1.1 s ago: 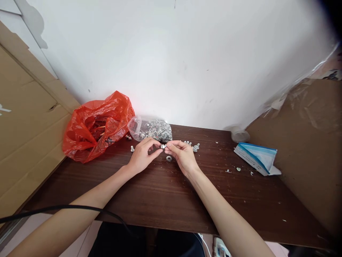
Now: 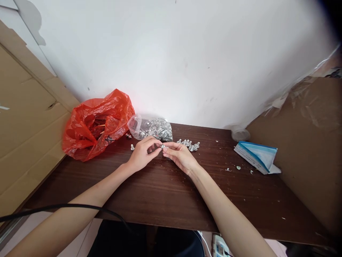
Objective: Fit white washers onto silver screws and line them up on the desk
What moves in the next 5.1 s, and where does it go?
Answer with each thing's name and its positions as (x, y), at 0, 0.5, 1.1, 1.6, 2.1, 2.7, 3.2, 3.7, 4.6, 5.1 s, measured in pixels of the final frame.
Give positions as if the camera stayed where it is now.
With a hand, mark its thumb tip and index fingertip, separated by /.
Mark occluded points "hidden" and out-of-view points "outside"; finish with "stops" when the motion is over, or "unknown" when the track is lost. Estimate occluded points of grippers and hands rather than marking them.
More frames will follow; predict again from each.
silver screw with washer: (162, 146) (163, 148) (164, 148) (164, 149) (164, 148) (188, 128) (195, 136) (193, 142) stops
right hand: (164, 149)/(163, 144) (164, 143)/(161, 150) (166, 142)/(167, 156) (165, 142)/(168, 157) (166, 142)/(169, 154) (191, 132)/(189, 133) (196, 136)/(197, 139) (196, 141)/(194, 142) (196, 142)/(192, 141) (195, 140)/(194, 137)

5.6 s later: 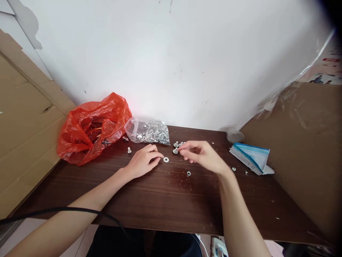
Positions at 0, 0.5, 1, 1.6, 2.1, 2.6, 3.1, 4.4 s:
white flat washer: (166, 160) (166, 159) (166, 159) (166, 159) (163, 157) (161, 157) hidden (155, 153)
silver screw: (129, 150) hidden hidden hidden hidden hidden hidden (153, 154)
left hand: (159, 158)/(165, 158) (144, 142)/(148, 142) (140, 141)/(140, 143) (150, 150)/(152, 151) (139, 143)/(140, 144) (136, 149)/(139, 150) (153, 155)/(161, 153) (155, 156)/(155, 157)
right hand: (181, 152)/(178, 152) (167, 161)/(165, 159) (167, 161)/(166, 159) (166, 161)/(167, 160) (163, 158)/(166, 158) (161, 159)/(159, 157) (162, 159)/(163, 158) (158, 155)/(156, 156)

